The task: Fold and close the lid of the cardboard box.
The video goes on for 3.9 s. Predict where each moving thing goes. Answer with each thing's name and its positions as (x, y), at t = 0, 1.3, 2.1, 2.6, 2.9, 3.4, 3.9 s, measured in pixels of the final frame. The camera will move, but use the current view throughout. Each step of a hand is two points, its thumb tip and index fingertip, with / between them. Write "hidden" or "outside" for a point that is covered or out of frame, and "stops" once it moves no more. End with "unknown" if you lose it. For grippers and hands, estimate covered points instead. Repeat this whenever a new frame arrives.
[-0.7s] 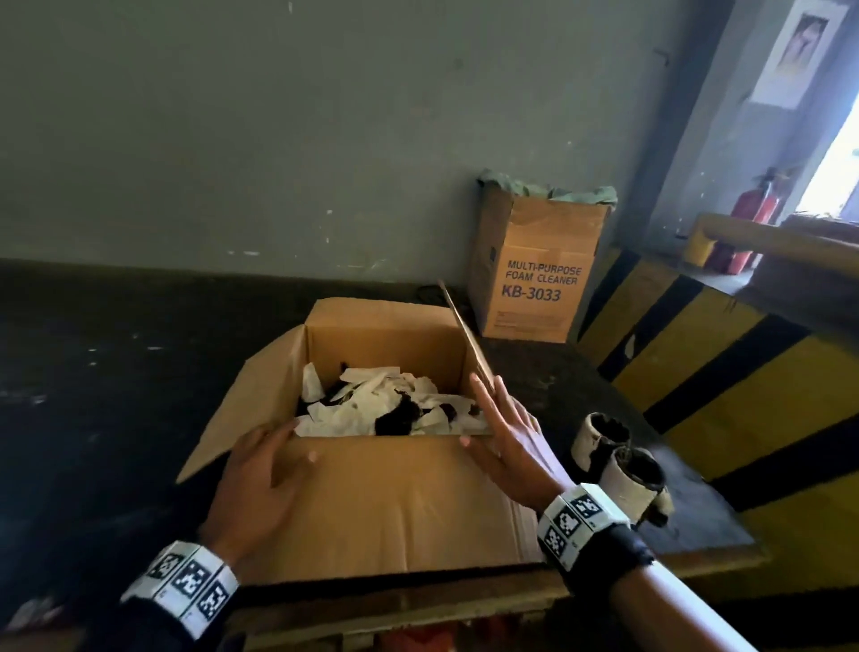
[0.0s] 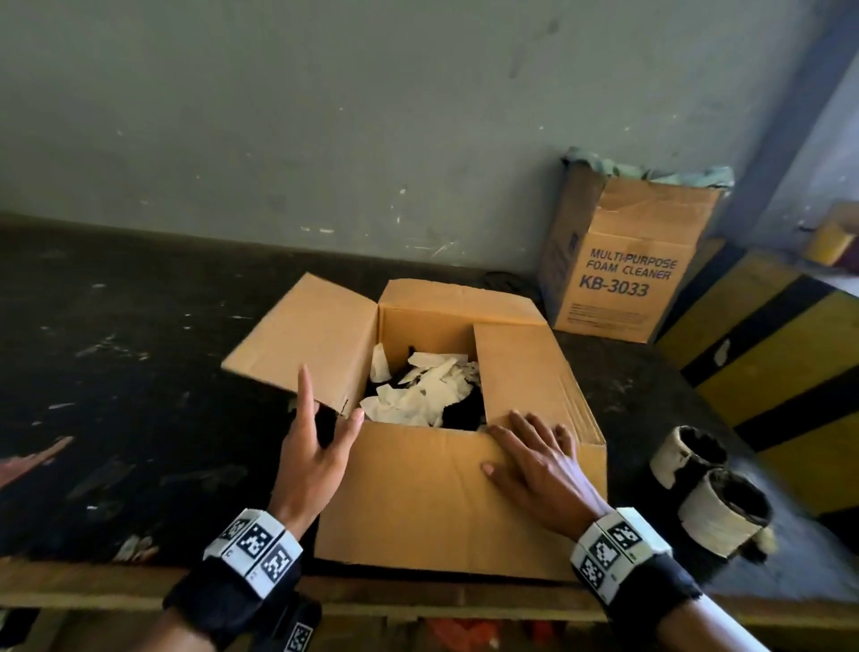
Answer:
brown Glodway cardboard box: (443, 423) (458, 340) (471, 390) (478, 426) (478, 435) (469, 398) (466, 386)
left hand: (365, 408)/(301, 357) (411, 295)/(389, 278) (391, 348)/(384, 339) (413, 524)/(431, 442) (406, 586)/(426, 463) (411, 356)/(429, 291) (420, 382)/(405, 341)
right hand: (489, 465)/(486, 424) (511, 311)/(516, 291) (529, 365)/(523, 357) (510, 550)/(486, 456) (510, 583)/(485, 476) (550, 375)/(528, 334) (526, 384)/(515, 352)

